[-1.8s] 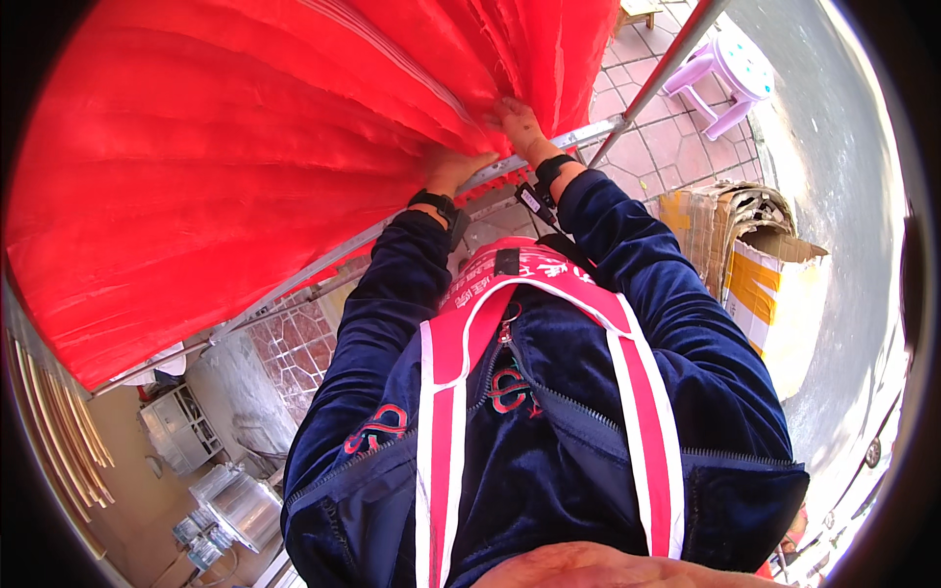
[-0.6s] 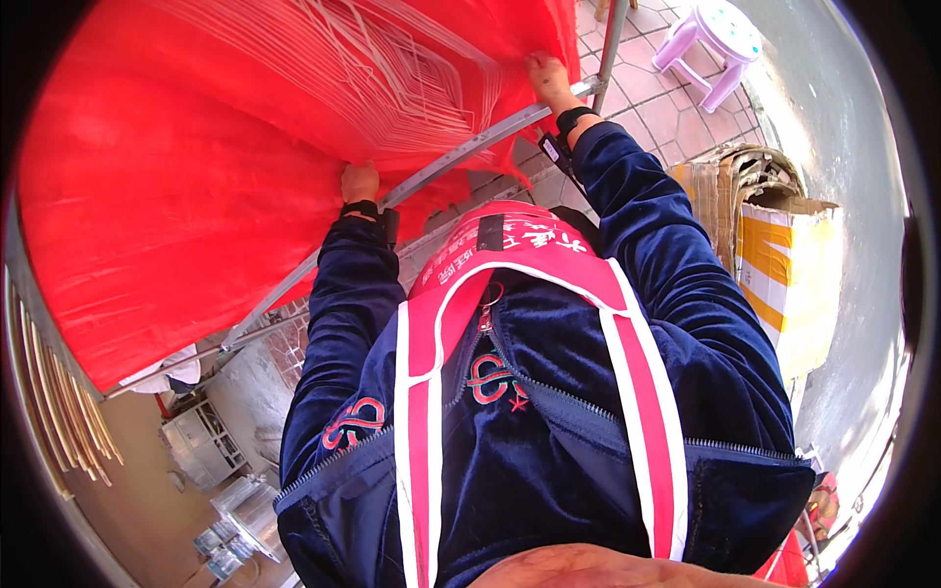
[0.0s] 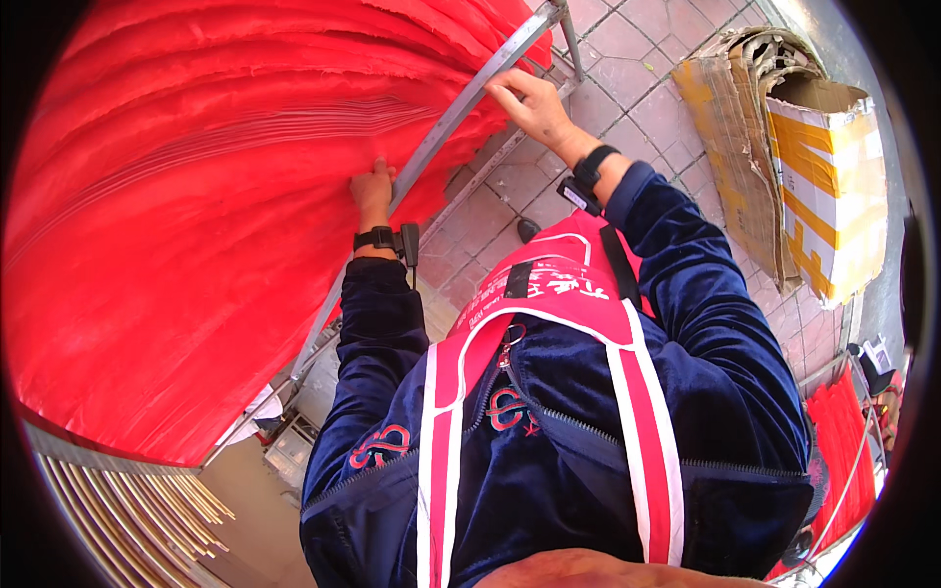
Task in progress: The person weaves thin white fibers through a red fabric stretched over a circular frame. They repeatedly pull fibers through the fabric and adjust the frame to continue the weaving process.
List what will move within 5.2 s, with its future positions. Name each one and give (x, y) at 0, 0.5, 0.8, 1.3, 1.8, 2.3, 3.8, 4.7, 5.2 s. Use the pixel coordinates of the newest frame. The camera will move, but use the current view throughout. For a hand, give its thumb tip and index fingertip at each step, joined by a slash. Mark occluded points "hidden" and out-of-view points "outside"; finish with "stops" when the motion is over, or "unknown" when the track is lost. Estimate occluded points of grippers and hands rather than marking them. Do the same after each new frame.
red fabric sheets with white fibers: (235, 184) (234, 205) (245, 199) (277, 178) (285, 179) (285, 176) (288, 176) (289, 164) (250, 175)
left hand: (382, 158)/(389, 174) (380, 163)/(381, 173) (377, 166)/(372, 170) (482, 149)/(469, 150) (468, 117)/(470, 134) (432, 149)/(441, 161) (381, 205)/(392, 210) (408, 189)/(419, 202) (449, 178)/(451, 189)
right hand: (497, 90)/(492, 86) (459, 139)/(476, 126) (459, 112)/(464, 106) (481, 109)/(480, 106) (481, 116)/(479, 112) (501, 83)/(501, 82) (570, 62)/(562, 59) (543, 87)/(542, 85) (553, 118)/(550, 117)

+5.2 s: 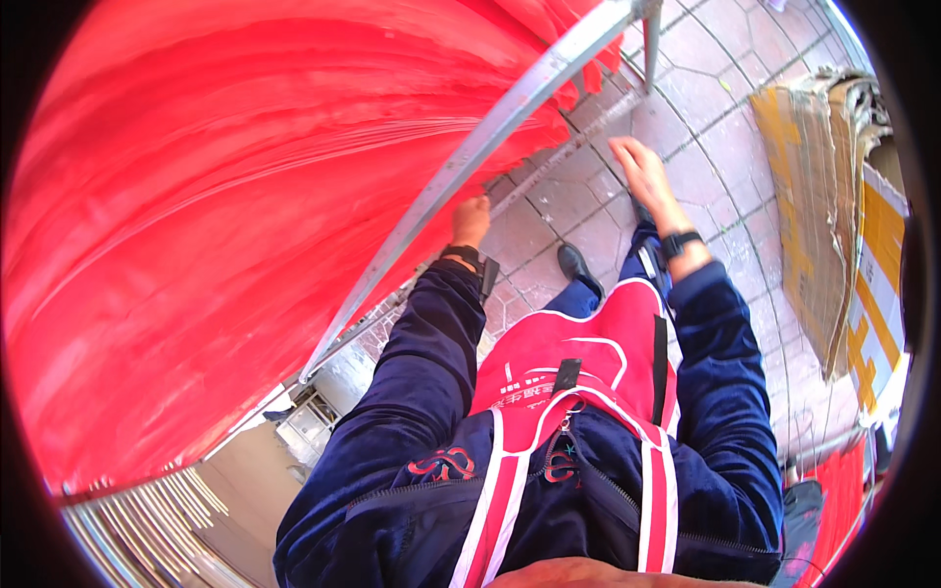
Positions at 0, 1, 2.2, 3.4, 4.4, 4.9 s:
red fabric sheets with white fibers: (250, 184) (250, 184) (204, 145) (232, 126) (258, 118) (270, 122)
left hand: (483, 198)/(484, 211) (196, 364)/(183, 345) unknown
right hand: (617, 148)/(613, 144) (374, 276)/(362, 249) unknown

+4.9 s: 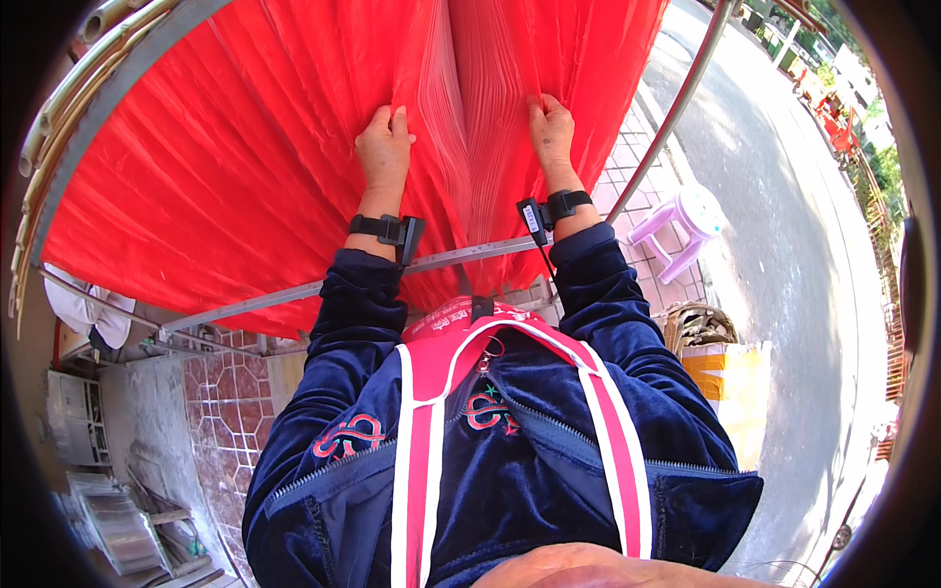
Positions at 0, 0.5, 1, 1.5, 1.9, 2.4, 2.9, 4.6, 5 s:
red fabric sheets with white fibers: (382, 147) (372, 156) (377, 154) (369, 161) (369, 166) (366, 138) (366, 133) (365, 117) (363, 114)
left hand: (403, 109)/(401, 118) (459, 154)/(438, 148) (454, 165)/(441, 168) (393, 158)/(398, 163) (388, 163)/(391, 170) (446, 180)/(440, 182) (464, 120)/(453, 114) outside/(396, 1) outside/(379, 1)
right hand: (530, 97)/(531, 98) (485, 154)/(493, 154) (485, 161)/(489, 165) (548, 147)/(553, 145) (551, 150)/(549, 153) (526, 147)/(528, 143) (471, 99)/(495, 79) outside outside

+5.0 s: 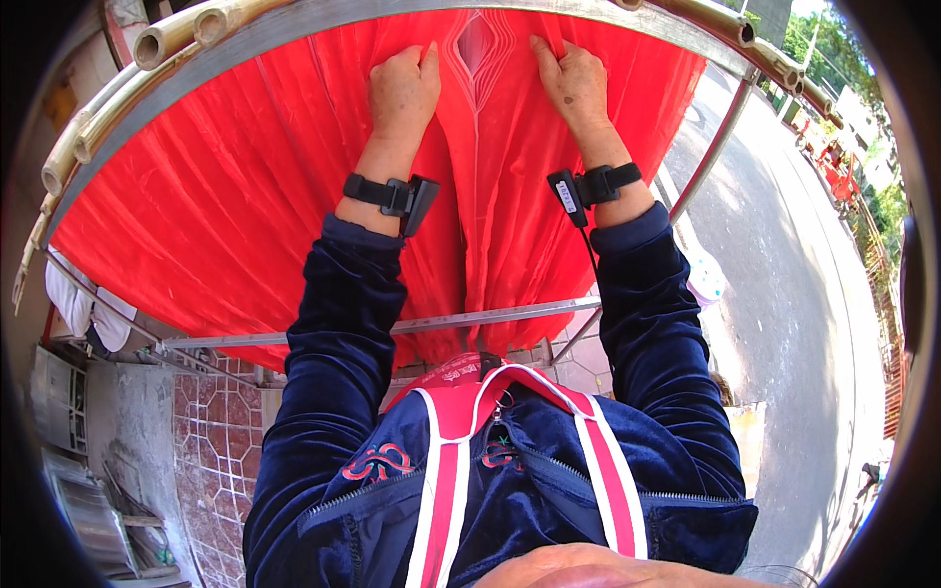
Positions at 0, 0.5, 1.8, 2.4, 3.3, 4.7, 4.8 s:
red fabric sheets with white fibers: (397, 176) (391, 171) (390, 182) (386, 207) (387, 216) (370, 233) (370, 231)
left hand: (439, 45)/(425, 64) (468, 102)/(449, 115) (432, 147)/(423, 160) (448, 205)/(441, 217) (398, 205)/(393, 213) (458, 265)/(449, 274) (451, 265)/(444, 276)
right hand: (529, 42)/(544, 61) (481, 108)/(500, 117) (517, 144)/(524, 144) (496, 194)/(499, 203) (555, 199)/(556, 193) (470, 278)/(482, 262) (485, 268)/(490, 257)

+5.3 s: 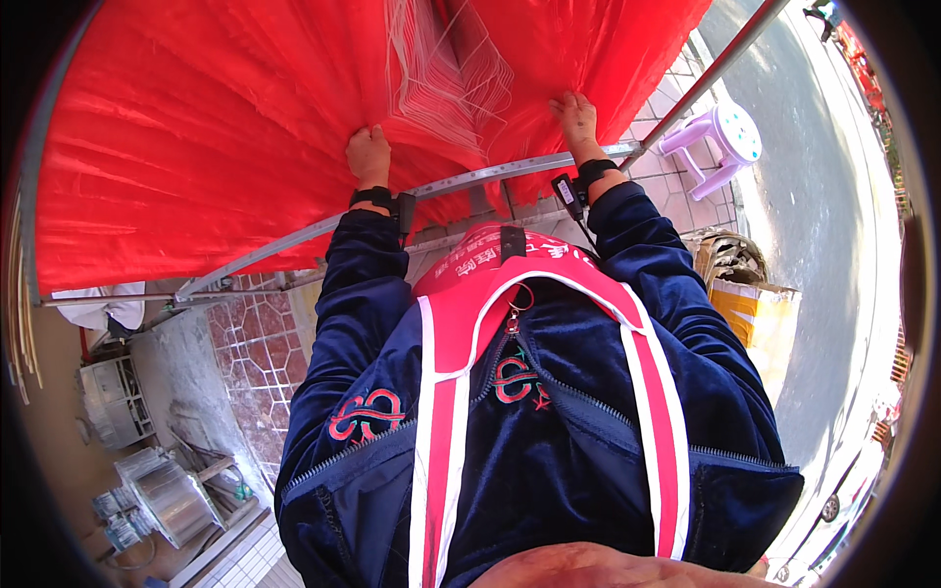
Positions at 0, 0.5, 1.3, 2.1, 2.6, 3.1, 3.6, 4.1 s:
red fabric sheets with white fibers: (338, 110) (338, 118) (327, 104) (379, 136) (408, 135) (400, 145) (402, 137) (404, 134)
left hand: (378, 127)/(375, 137) (394, 132)/(391, 144) (405, 140)/(403, 151) (469, 213)/(466, 209) (493, 165)/(475, 165) (460, 168)/(452, 184) (409, 182)/(408, 192) (382, 204)/(382, 217)
right hand: (564, 92)/(557, 92) (537, 113)/(534, 117) (486, 206)/(497, 204) (490, 164)/(496, 169) (494, 167)/(504, 172) (503, 169)/(505, 171) (547, 165)/(545, 162) (577, 177)/(574, 178)

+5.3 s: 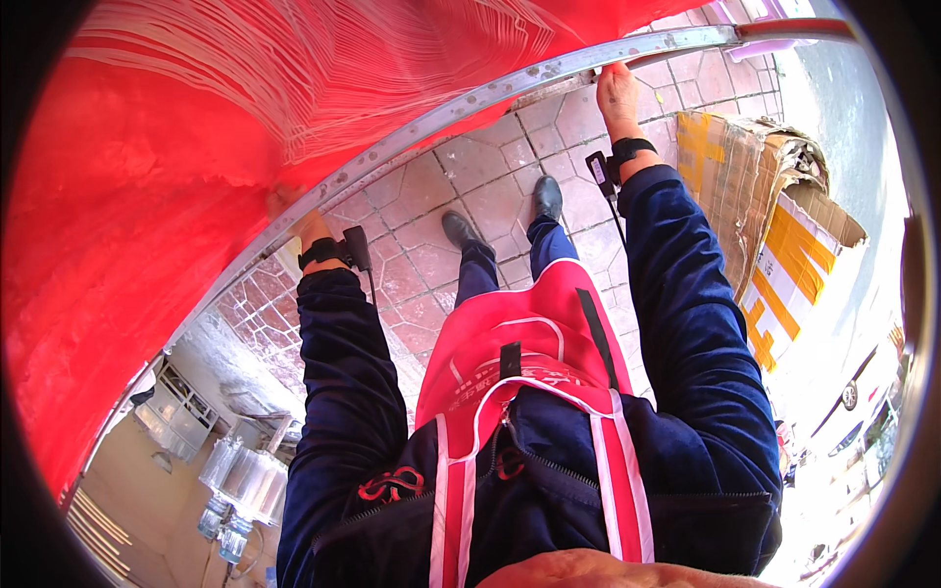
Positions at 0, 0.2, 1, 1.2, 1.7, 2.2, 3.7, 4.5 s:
red fabric sheets with white fibers: (235, 125) (94, 160) (94, 160) (94, 160) (94, 160) hidden (30, 212) (113, 129)
left hand: (282, 185)/(290, 190) (318, 181)/(315, 183) (435, 178)/(434, 170) (331, 176)/(334, 156) unknown
right hand: (608, 54)/(606, 51) (582, 67)/(580, 65) (551, 156)/(543, 149) (548, 146)/(537, 137) (506, 162)/(487, 137) (88, 383)/(42, 298) unknown

